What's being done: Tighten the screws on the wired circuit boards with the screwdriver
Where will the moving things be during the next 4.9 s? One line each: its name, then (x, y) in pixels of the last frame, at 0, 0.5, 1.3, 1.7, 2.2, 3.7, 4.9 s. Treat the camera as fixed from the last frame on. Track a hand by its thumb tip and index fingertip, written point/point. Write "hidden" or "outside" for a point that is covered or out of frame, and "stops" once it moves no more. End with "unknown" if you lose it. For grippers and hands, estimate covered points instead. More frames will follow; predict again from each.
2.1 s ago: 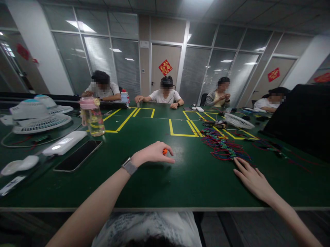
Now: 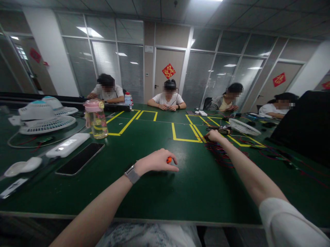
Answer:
orange and black screwdriver: (169, 161) (170, 160) (170, 161) (164, 137) (161, 144) (166, 148) (173, 150)
small circuit board with red and blue wires: (207, 137) hidden hidden (170, 151) (168, 170) stops
left hand: (180, 172)/(176, 166) (180, 172)/(177, 167) (180, 171)/(178, 167) (165, 136)/(171, 135) (163, 128)/(163, 129) (170, 135)/(170, 139) (177, 141)/(184, 136)

